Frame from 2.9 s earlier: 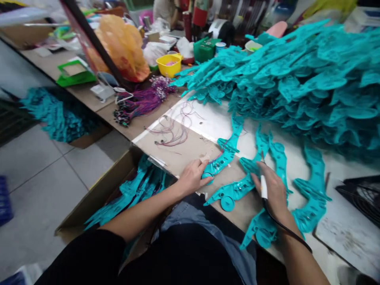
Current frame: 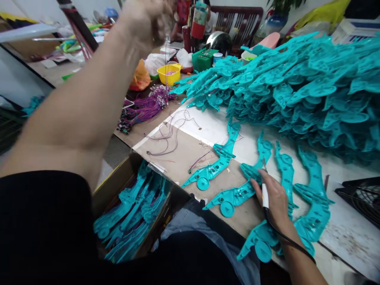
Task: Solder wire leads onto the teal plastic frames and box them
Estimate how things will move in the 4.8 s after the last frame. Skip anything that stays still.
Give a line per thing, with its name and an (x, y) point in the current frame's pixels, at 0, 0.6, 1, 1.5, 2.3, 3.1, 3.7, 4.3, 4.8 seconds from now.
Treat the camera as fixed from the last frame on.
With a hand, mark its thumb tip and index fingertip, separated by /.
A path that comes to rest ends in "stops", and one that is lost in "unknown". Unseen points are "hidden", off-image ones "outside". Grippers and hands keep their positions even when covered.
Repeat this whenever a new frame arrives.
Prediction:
white-handled soldering iron: (265, 195) (348, 177) outside (285, 189) (272, 210) outside outside outside (297, 267)
red and blue wire lead: (167, 59) (306, 127) (295, 211) (256, 171) (250, 169) (267, 183) (271, 180) (260, 168) (252, 168)
left hand: (160, 3)/(179, 39) (286, 108)/(285, 123) (269, 202)/(262, 200) (249, 179)/(239, 179) (241, 178)/(239, 179) (250, 192)/(243, 192) (250, 196)/(244, 195) (252, 188)/(248, 187) (241, 194)/(238, 193)
right hand: (252, 180)/(257, 169) (296, 157)/(318, 131) (322, 196)/(331, 181) (267, 171)/(266, 166) (258, 189)/(259, 182) outside outside (352, 261)/(348, 248) (269, 229)/(270, 222)

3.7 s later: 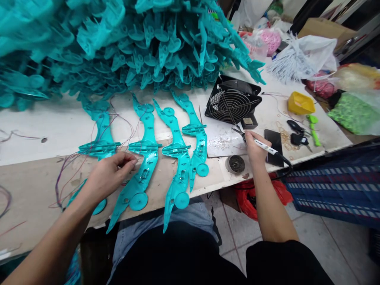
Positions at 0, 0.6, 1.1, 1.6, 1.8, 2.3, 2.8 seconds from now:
white-handled soldering iron: (261, 145) (231, 165) (181, 187) (180, 190) (180, 190) (182, 189) (186, 186)
red and blue wire lead: (131, 135) (120, 129) (120, 134) (119, 134) (119, 135) (119, 135) (115, 134)
left hand: (138, 161)/(137, 164) (140, 151)/(137, 154) (137, 164)/(135, 165) (138, 164)/(138, 165) (138, 164)/(138, 166) (138, 164)/(138, 165) (126, 156)/(134, 157)
right hand: (247, 132)/(245, 131) (211, 149)/(208, 142) (163, 176)/(156, 171) (162, 179)/(155, 175) (162, 179)/(154, 176) (164, 176)/(157, 172) (167, 172)/(162, 169)

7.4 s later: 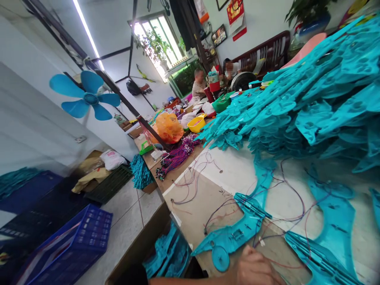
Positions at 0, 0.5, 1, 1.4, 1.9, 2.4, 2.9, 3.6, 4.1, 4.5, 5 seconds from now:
teal plastic bow-shaped frame: (324, 257) (324, 257) (324, 257) (324, 257) (324, 257) (324, 257) (324, 257) (324, 257) (324, 257) (324, 257) (310, 264)
red and blue wire lead: hidden (294, 213) (275, 221) (271, 237) (270, 236) (269, 235) (268, 235) (269, 235) (273, 225) (270, 242) (288, 252)

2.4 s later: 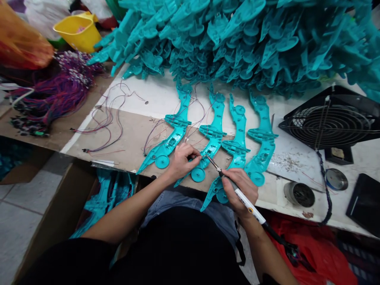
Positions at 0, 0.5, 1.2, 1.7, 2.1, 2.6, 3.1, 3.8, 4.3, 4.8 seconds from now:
white-handled soldering iron: (243, 198) (243, 197) (252, 196) (249, 175) (248, 176) (250, 178) (247, 174) (242, 162) (218, 149) (220, 151)
teal plastic bow-shaped frame: (213, 133) (213, 133) (213, 133) (213, 133) (213, 133) (213, 134) (211, 134) (179, 121) stops
red and blue wire lead: (197, 123) (197, 123) (197, 123) (199, 119) (198, 127) (208, 122) (207, 120) hidden hidden hidden
red and blue wire lead: (119, 128) (119, 128) (119, 128) (119, 128) (119, 128) (119, 128) (119, 128) (119, 128) (121, 115) (94, 99)
left hand: (200, 155)/(199, 159) (200, 155)/(198, 159) (198, 155)/(198, 159) (194, 138)/(192, 129) (188, 132)/(189, 134) (206, 168)/(213, 163) (214, 159)/(206, 134) (163, 139)/(167, 123) (111, 131)/(107, 125) (67, 72)/(61, 75)
right hand: (222, 178)/(220, 172) (223, 177)/(221, 171) (232, 175)/(230, 168) (235, 158)/(238, 147) (235, 159)/(237, 148) (239, 160)/(240, 149) (237, 156)/(239, 145) (230, 151)/(232, 138) (208, 136)/(215, 125) (209, 139)/(214, 127)

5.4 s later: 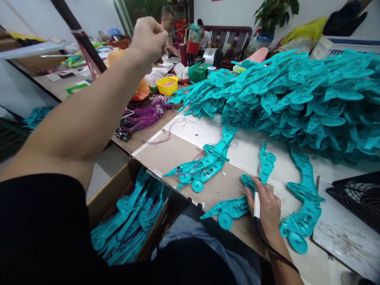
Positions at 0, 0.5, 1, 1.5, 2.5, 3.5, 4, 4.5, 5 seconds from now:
white-handled soldering iron: (256, 204) (329, 202) (317, 187) (287, 213) outside outside outside outside (292, 271)
red and blue wire lead: (201, 130) (285, 132) (260, 189) (254, 174) (246, 177) (247, 177) (251, 178) (253, 182) (255, 178)
right hand: (248, 187)/(251, 178) (283, 178)/(308, 155) (288, 168)/(286, 159) (265, 193)/(270, 183) (263, 241)/(262, 235) (261, 242)/(258, 233) (285, 250)/(281, 235) (294, 251)/(294, 242) (278, 237)/(296, 232)

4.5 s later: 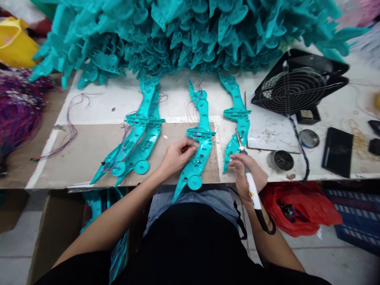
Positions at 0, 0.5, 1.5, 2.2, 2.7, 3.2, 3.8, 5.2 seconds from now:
white-handled soldering iron: (251, 185) (241, 172) (332, 198) (333, 154) (341, 167) (273, 185) (268, 186) (271, 172)
red and blue wire lead: (194, 120) (193, 115) (182, 109) (198, 118) (209, 118) (205, 117) stops
left hand: (196, 147)/(196, 150) (196, 135)/(197, 136) (192, 122)/(187, 124) (207, 130)/(198, 132) (220, 136)/(216, 139) (224, 141)/(222, 143) (221, 145)/(219, 146) (222, 144)/(220, 147)
right hand: (235, 159)/(235, 153) (228, 155)/(238, 143) (308, 167)/(306, 156) (315, 134)/(308, 132) (312, 142)/(305, 137) (253, 162)/(251, 156) (248, 166)/(243, 161) (254, 149)/(254, 140)

